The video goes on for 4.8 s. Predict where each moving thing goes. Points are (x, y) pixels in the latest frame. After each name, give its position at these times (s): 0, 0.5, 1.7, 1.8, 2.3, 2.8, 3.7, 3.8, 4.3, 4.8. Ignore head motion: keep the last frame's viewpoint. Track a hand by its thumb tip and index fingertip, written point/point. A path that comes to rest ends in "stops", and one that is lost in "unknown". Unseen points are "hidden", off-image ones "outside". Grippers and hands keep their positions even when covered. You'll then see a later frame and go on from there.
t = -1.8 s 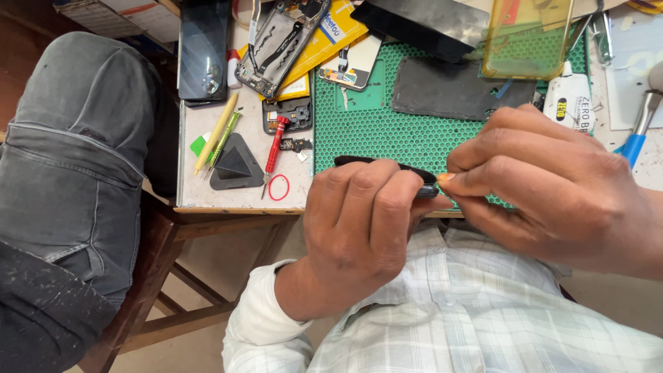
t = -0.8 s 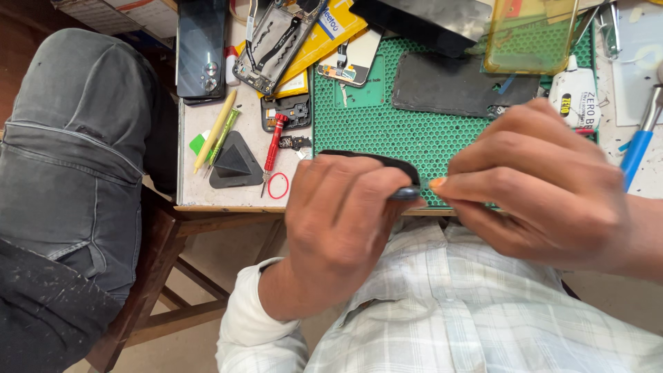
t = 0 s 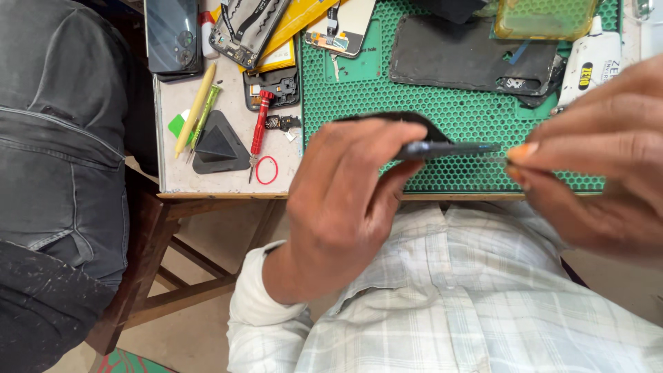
dark blue smartphone with loose back cover: (430, 145) (444, 144) (452, 153) (453, 155) (451, 159) (434, 183) (430, 189) (429, 187) (435, 186) (438, 180)
small thin metal blade: (497, 157) (477, 151) (482, 165) (482, 169) (483, 164) (516, 195) (460, 212) (464, 209) (450, 206) hidden
left hand: (414, 158)/(405, 134) (434, 158)/(432, 124) (461, 169)/(466, 156) (460, 169)/(466, 156) (445, 175)/(468, 165) (402, 186)/(400, 186) (409, 210)/(398, 213) (406, 200)/(389, 208) (408, 199)/(402, 205) (407, 184)/(416, 187)
right hand: (514, 176)/(521, 153) (495, 163)/(502, 144) (495, 173)/(518, 160) (492, 179)/(512, 162) (492, 171)/(519, 159) (523, 195)/(538, 184) (475, 234)/(483, 220) (480, 229)/(488, 216) (461, 218)/(472, 205) (471, 210)/(474, 186)

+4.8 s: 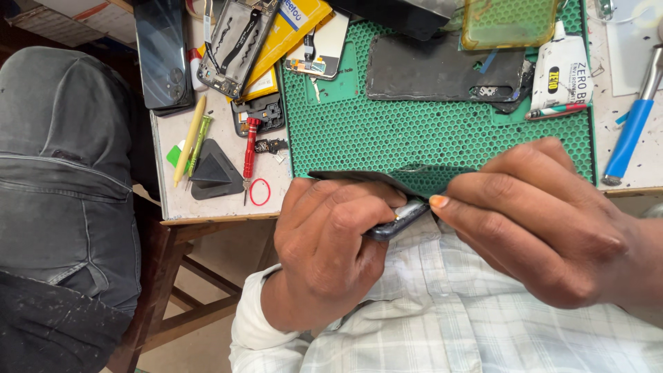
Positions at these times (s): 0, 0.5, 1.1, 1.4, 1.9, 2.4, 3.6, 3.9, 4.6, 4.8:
dark blue smartphone with loose back cover: (410, 195) (404, 190) (409, 190) (414, 177) (407, 175) (406, 180) (391, 177) (394, 179) (406, 177) (400, 177)
small thin metal blade: hidden hidden hidden (467, 138) (440, 159) (414, 179) hidden hidden hidden hidden
left hand: (385, 199)/(386, 205) (384, 196)/(395, 190) (390, 198)/(363, 201) (402, 183)/(367, 182) (405, 180)/(382, 168) (403, 185)/(389, 173) (398, 182)/(383, 170) (397, 184)/(384, 170) (397, 186)/(390, 169) (396, 184)/(390, 167)
right hand: (449, 219)/(448, 197) (448, 212)/(445, 183) (457, 196)/(459, 188) (483, 146)/(487, 128) (456, 157)/(453, 147) (435, 188)/(428, 177) (439, 204)/(409, 179) (443, 208)/(414, 179) (469, 212)/(428, 177) (461, 208)/(426, 177)

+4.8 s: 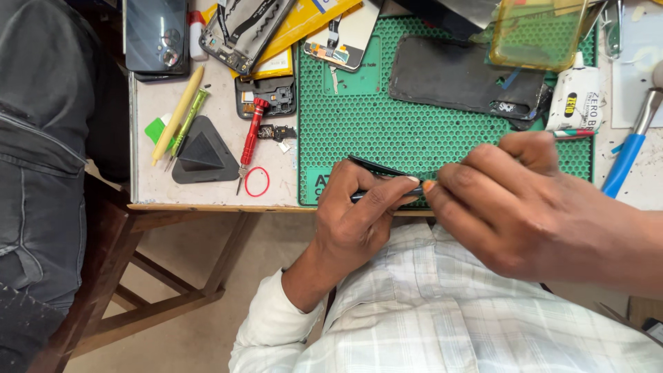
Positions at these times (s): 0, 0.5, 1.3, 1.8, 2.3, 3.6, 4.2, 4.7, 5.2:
dark blue smartphone with loose back cover: (416, 185) (429, 185) (444, 184) (443, 186) (439, 181) (449, 174) (454, 153) (454, 166) (453, 163)
small thin metal blade: hidden hidden (467, 165) (466, 181) hidden (481, 155) (490, 158) (486, 171) (486, 167)
left hand: (408, 192)/(411, 174) (408, 193)/(416, 177) (474, 194)/(426, 177) (464, 199)/(436, 181) (461, 189)/(436, 179) (489, 199)/(426, 167) (518, 169)/(441, 139) (517, 184)/(449, 158) (483, 179)/(453, 160)
right hand: (474, 222)/(445, 188) (487, 221)/(456, 185) (475, 159)/(486, 150) (472, 171)/(480, 166) (467, 204)/(465, 184) (500, 168)/(508, 150) (506, 154)/(518, 151) (504, 169)/(512, 160) (497, 166)/(513, 158)

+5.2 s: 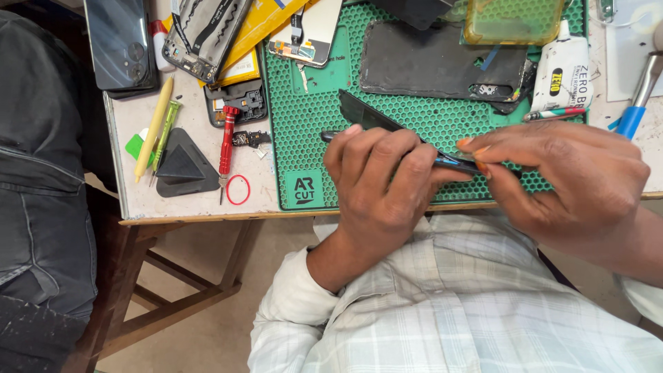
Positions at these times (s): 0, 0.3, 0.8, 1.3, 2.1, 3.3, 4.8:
dark blue smartphone with loose back cover: (431, 155) (432, 153) (431, 148) (426, 140) (423, 137) (432, 141) (435, 150)
small thin metal blade: (465, 157) (458, 151) (448, 151) hidden hidden hidden (494, 141)
left hand: (464, 169)/(430, 152) (462, 170)/(426, 153) (462, 162)/(426, 150) (453, 155)/(420, 148) (442, 156)/(418, 150) (457, 160)/(421, 147) (507, 188)/(428, 144)
right hand: (477, 155)/(492, 146) (476, 153)/(479, 138) (472, 157)/(472, 150) (459, 177)/(456, 151) (472, 185)/(452, 151) (460, 164)/(463, 146) (515, 148)/(513, 125)

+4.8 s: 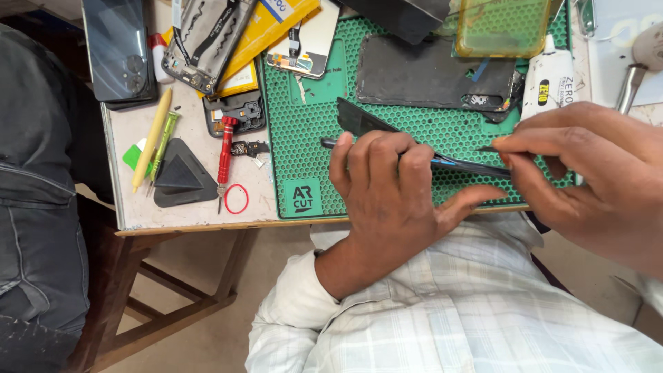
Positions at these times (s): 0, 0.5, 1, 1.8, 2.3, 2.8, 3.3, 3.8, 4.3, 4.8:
dark blue smartphone with loose back cover: (431, 159) (430, 164) (430, 160) (435, 163) (438, 151) (453, 141) (371, 106) (413, 128) (431, 130) (467, 188)
small thin metal blade: (487, 149) (479, 168) (479, 166) (477, 155) (483, 139) (480, 147) (477, 156) (474, 165) (457, 187) (478, 165)
left hand: (501, 194)/(424, 153) (502, 177)/(424, 154) (501, 182)/(433, 159) (452, 171)/(447, 153) (452, 160)/(443, 137) (403, 146)/(457, 130) (391, 160)/(360, 66) (450, 194)/(408, 101) (446, 206)/(428, 106) (430, 265)/(470, 181)
right hand: (507, 156)/(504, 135) (495, 164)/(507, 157) (492, 167)/(506, 157) (465, 175)/(477, 158) (468, 165)/(481, 140) (492, 147)/(507, 125) (476, 211)/(472, 135) (474, 195)/(472, 167) (468, 248)/(472, 193) (557, 138)/(574, 133)

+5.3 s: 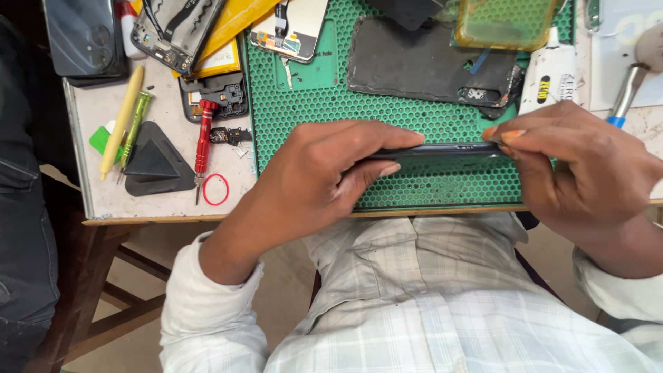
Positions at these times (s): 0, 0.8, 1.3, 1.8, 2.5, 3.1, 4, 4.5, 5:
dark blue smartphone with loose back cover: (435, 157) (409, 131) (408, 135) (407, 139) (409, 142) (416, 133) (412, 134) (406, 138) (406, 140)
small thin metal blade: (491, 143) (424, 116) (422, 126) hidden hidden (431, 124) (417, 115) hidden hidden
left hand: (388, 172)/(406, 141) (413, 161)/(383, 109) (416, 157)/(383, 125) (416, 158)/(384, 130) (416, 160)/(382, 138) (414, 156)/(383, 119) (402, 162)/(397, 106) (390, 167)/(392, 108) (393, 167)/(395, 112)
right hand: (520, 127)/(523, 127) (451, 120)/(443, 107) (448, 129)/(445, 117) (433, 143)/(420, 126) (432, 132)/(426, 115) (456, 130)/(454, 114) (437, 120)/(436, 101) (447, 133)/(429, 111) (463, 153)/(435, 121)

